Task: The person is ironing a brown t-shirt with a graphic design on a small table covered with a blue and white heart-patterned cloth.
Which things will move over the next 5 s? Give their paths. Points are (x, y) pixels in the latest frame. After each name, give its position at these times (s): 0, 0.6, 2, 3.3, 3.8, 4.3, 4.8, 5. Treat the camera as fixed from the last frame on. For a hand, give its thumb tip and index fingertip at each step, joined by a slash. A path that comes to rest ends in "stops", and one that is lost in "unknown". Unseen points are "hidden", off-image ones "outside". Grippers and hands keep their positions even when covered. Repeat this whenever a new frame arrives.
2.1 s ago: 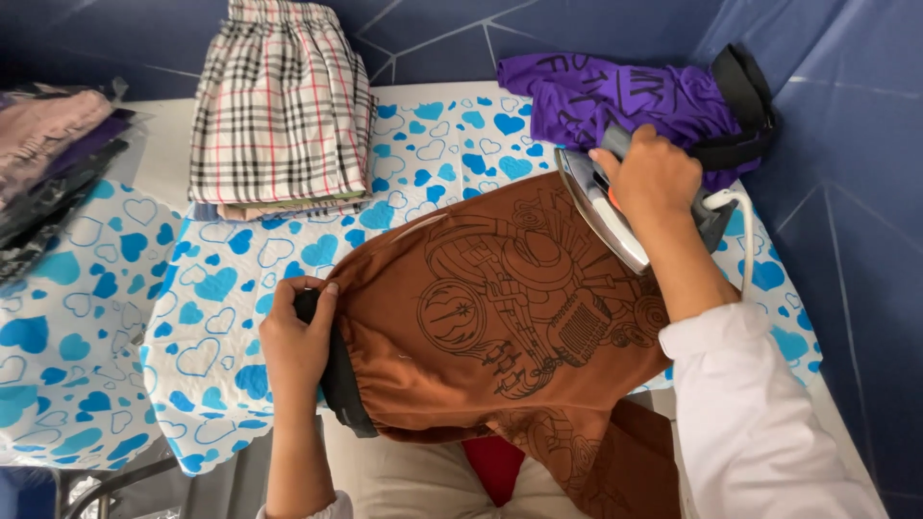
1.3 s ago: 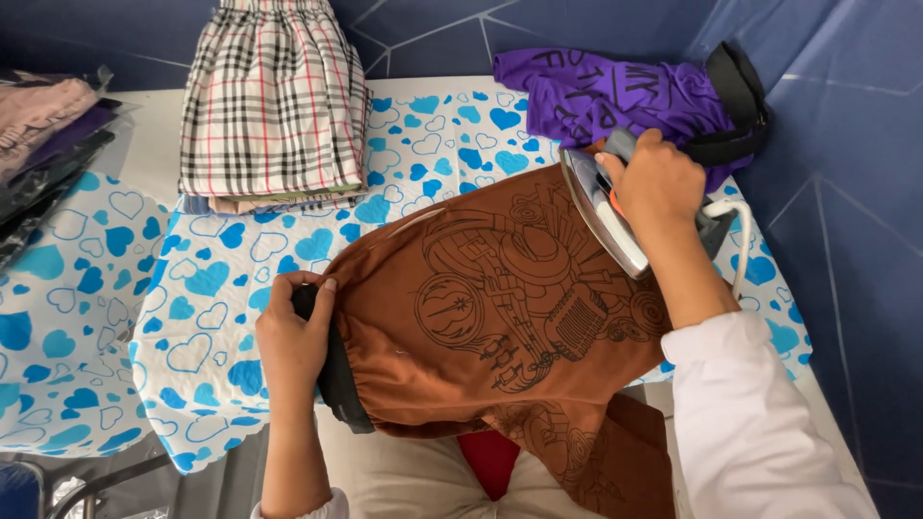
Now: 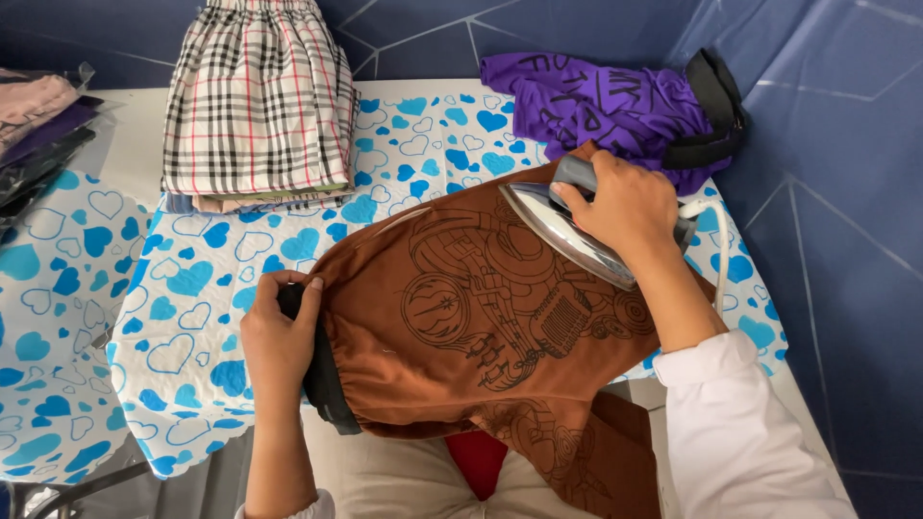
grey and silver clothes iron: (594, 228) (546, 229) (502, 302) (555, 312) (463, 319) (427, 307) (465, 315) (528, 300)
left hand: (316, 281)/(303, 283) (310, 279)/(300, 285) (317, 283)/(300, 288) (296, 280)/(276, 278) (295, 281)/(274, 278) (301, 282)/(277, 280) stops
right hand: (560, 188)/(599, 181) (510, 212)/(537, 191) (456, 308)/(485, 274) (514, 318)/(553, 289) (402, 336)/(441, 296) (354, 316)/(404, 278) (406, 316)/(447, 281) (470, 291)/(511, 269)

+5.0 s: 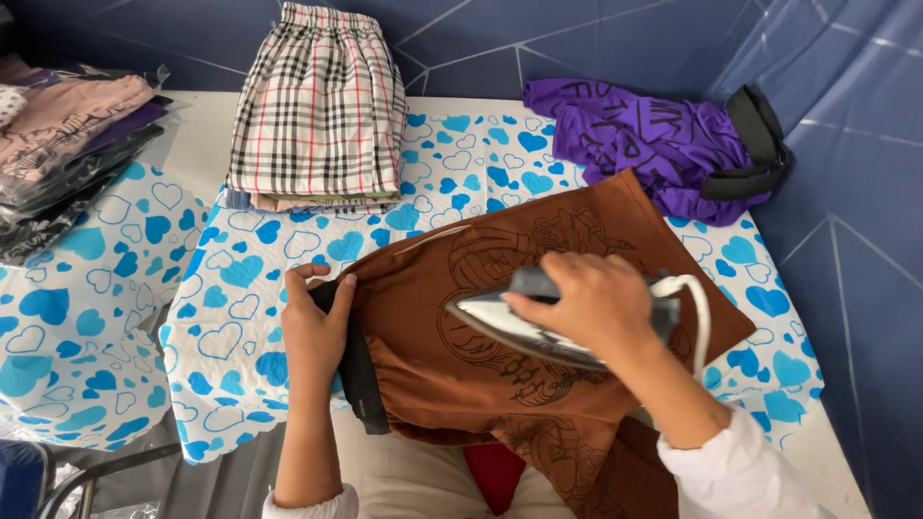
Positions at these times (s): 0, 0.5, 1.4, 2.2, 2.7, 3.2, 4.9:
brown printed shorts with black waistband: (525, 317) (528, 322) (526, 322) (528, 322) (530, 322) (527, 322) (519, 337)
grey and silver clothes iron: (562, 314) (660, 269) (590, 259) (577, 266) (667, 262) (682, 295) (798, 207)
left hand: (348, 281)/(325, 277) (350, 283)/(326, 276) (352, 281)/(327, 277) (351, 281)/(328, 278) (353, 283)/(329, 279) (352, 282)/(328, 279) (383, 432)/(331, 415)
right hand: (507, 302)/(547, 284) (617, 222)/(669, 230) (540, 234)/(589, 227) (528, 245)/(574, 235) (628, 217)/(682, 222) (640, 257)/(691, 258) (867, 255)/(866, 250)

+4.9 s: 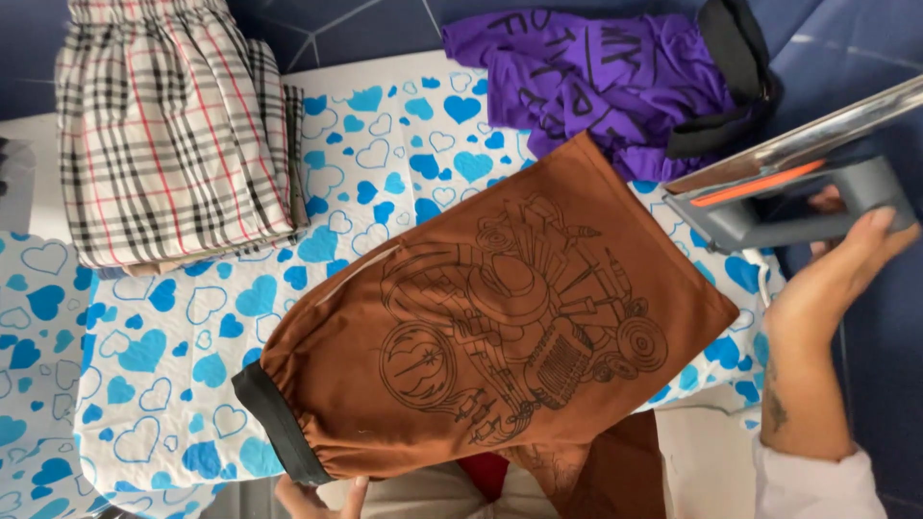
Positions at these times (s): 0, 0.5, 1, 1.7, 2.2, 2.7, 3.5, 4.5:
brown printed shorts with black waistband: (490, 329) (495, 325) (505, 369) (475, 295) (502, 337) outside (421, 258) (424, 262)
grey and silver clothes iron: (793, 173) (797, 175) (797, 175) (797, 175) (797, 175) (797, 175) (797, 175) (681, 200)
left hand: (359, 467)/(304, 456) (372, 480)/(368, 470) (283, 472)/(272, 407) (316, 365)/(322, 373) (305, 332)/(306, 282) outside (258, 391)/(223, 330) (284, 338)/(288, 321)
right hand: (878, 222)/(876, 208) (558, 505)/(578, 423) (759, 424)/(767, 383) (625, 377)/(691, 390) (722, 344)/(708, 300) outside (692, 341)/(696, 316) (705, 201)/(739, 196)

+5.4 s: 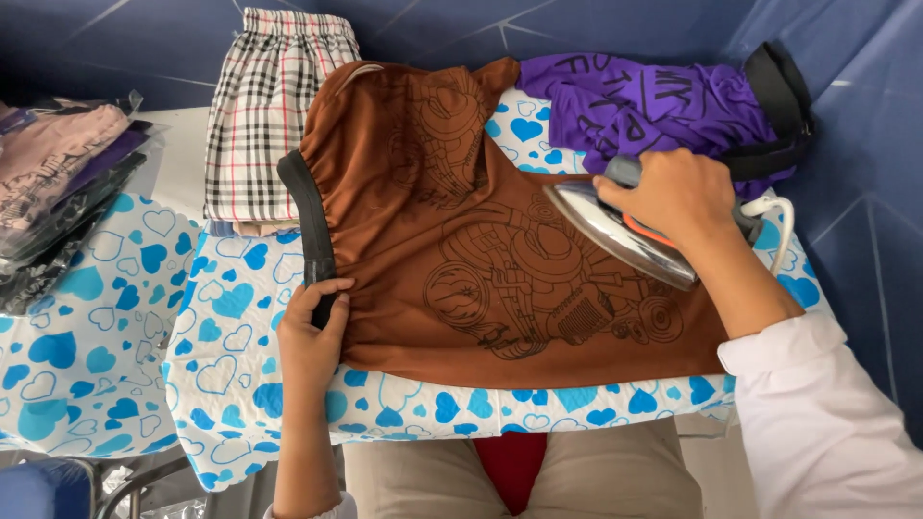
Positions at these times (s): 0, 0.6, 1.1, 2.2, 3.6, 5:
grey and silver clothes iron: (649, 228) (593, 239) (508, 252) (616, 262) (657, 250) (615, 346)
left hand: (339, 296)/(350, 286) (325, 296)/(336, 281) (327, 297)/(335, 282) (329, 296)/(339, 280) (670, 383)/(693, 373) (410, 358)/(383, 339)
right hand: (591, 188)/(646, 189) (538, 215)/(592, 208) (447, 236)/(496, 225) (563, 245)/(607, 228) (594, 224)/(647, 226) (563, 335)/(614, 313)

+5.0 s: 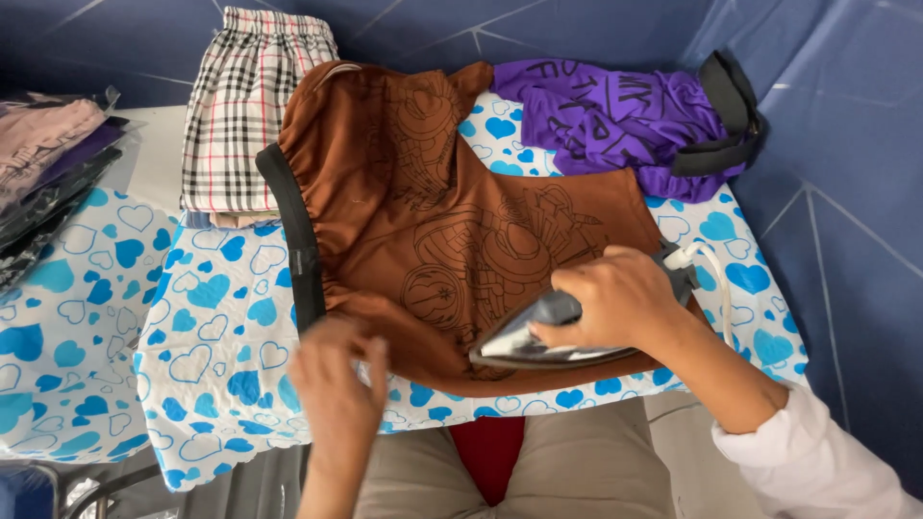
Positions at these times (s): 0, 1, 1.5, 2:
grey and silver clothes iron: (577, 324) (478, 322) (483, 345) (534, 307)
left hand: (383, 342)/(357, 324) (308, 317)/(285, 294) (315, 311)/(278, 293) (321, 293)/(288, 263)
right hand: (532, 321)/(580, 300) (422, 336)/(462, 307) (415, 343)/(463, 319) (472, 290)/(521, 267)

